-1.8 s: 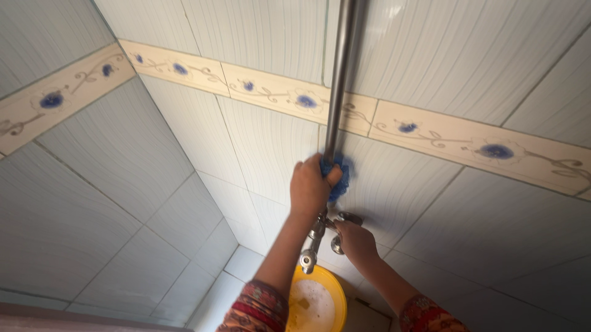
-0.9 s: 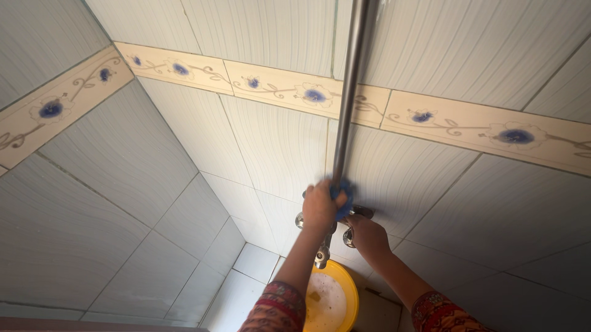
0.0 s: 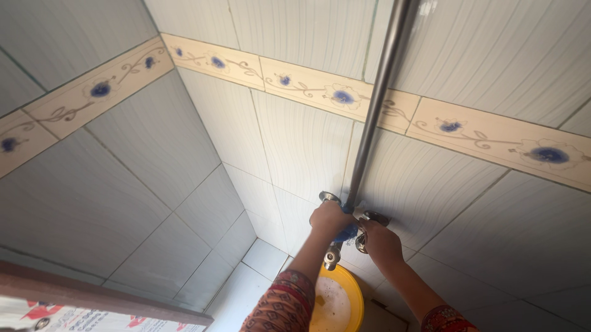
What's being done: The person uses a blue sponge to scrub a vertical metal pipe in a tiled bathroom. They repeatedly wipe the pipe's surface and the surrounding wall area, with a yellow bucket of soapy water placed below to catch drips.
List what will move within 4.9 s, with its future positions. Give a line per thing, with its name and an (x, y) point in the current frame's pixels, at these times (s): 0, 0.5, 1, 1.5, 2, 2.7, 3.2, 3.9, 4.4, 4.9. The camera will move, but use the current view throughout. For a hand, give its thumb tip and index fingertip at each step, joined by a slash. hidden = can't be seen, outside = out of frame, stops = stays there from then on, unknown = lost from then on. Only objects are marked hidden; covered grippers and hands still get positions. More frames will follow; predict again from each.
blue scrubbing sponge: (345, 231) (332, 214) (336, 239) (311, 228) (321, 211) (316, 209) (322, 200) (317, 203) (310, 220) (303, 216)
left hand: (354, 219)/(338, 218) (346, 236)/(342, 217) (351, 224)/(340, 226) (319, 217)/(292, 211) (332, 209)/(316, 211) (329, 205)/(315, 213) (331, 205)/(311, 203) (324, 208)/(309, 205) (308, 201)/(308, 218) (308, 204)/(306, 205)

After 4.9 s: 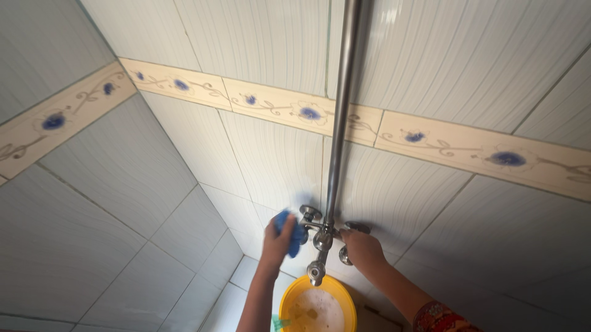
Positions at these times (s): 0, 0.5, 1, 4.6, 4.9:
blue scrubbing sponge: (290, 231) (329, 217) (333, 172) (332, 170) (328, 185)
left hand: (294, 219)/(292, 219) (344, 212)/(331, 203) (350, 167)/(336, 166) (349, 160)/(333, 156) (346, 179)/(330, 172)

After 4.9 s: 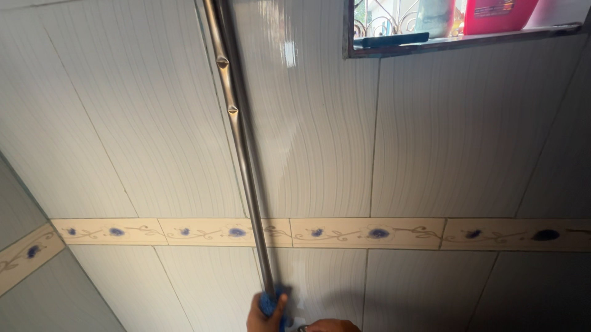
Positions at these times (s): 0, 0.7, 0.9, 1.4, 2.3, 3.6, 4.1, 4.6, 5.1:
blue scrubbing sponge: (273, 306) (272, 302) (267, 281) outside outside outside outside outside outside
left hand: (287, 295)/(273, 294) (284, 291)/(272, 294) (281, 274)/(269, 278) outside outside outside outside outside outside

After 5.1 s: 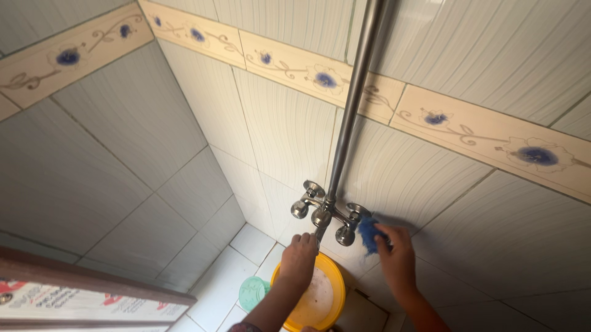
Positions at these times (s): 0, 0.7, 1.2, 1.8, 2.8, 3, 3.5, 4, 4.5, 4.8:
blue scrubbing sponge: (370, 234) (347, 226) (357, 227) (361, 231) (365, 235) (365, 244) (323, 241) (320, 232) (326, 242) (328, 274)
right hand: (374, 237)/(374, 226) (348, 232)/(350, 224) (357, 227)/(364, 222) (364, 225)/(370, 223) (365, 228)/(359, 218) (373, 240)/(363, 232) (323, 236)/(326, 232) (314, 212)/(321, 216) (321, 228)/(319, 235) (325, 257)/(332, 256)

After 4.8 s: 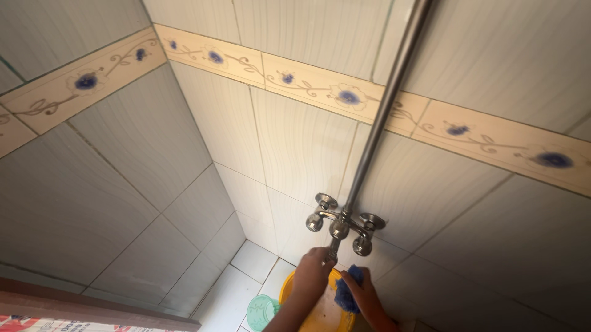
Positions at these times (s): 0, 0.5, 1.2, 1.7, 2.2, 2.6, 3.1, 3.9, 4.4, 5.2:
blue scrubbing sponge: (348, 290) (326, 277) (315, 206) (311, 217) (319, 211) (313, 235) (330, 211) (330, 217) hidden hidden
left hand: (331, 264)/(327, 257) (319, 255)/(327, 256) (332, 216)/(325, 203) (318, 206)/(313, 211) (327, 217)/(316, 206) (309, 213)/(320, 225) (329, 219)/(325, 197) (323, 229)/(338, 202) (332, 220)/(343, 210) (332, 217)/(339, 212)
right hand: (344, 273)/(350, 271) (347, 247)/(345, 252) (352, 250)/(355, 219) (348, 255)/(354, 223) (346, 255)/(352, 222) (346, 255)/(352, 223) (346, 255)/(353, 221) (347, 254)/(353, 221) stops

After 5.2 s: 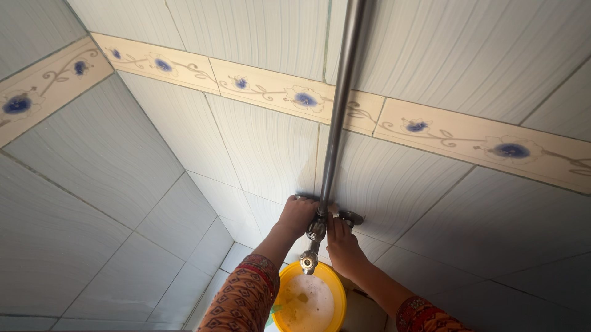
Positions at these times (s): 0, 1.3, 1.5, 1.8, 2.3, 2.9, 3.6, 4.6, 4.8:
blue scrubbing sponge: hidden (319, 218) (325, 216) (330, 213) (334, 189) (336, 172) (329, 206) (332, 175) (328, 183)
left hand: (310, 217)/(317, 211) (325, 231)/(315, 188) (330, 232)/(322, 197) (339, 221)/(328, 201) (350, 190)/(337, 182) (352, 177)/(332, 168) (344, 212)/(331, 194) (353, 178)/(331, 173) (350, 181)/(330, 176)

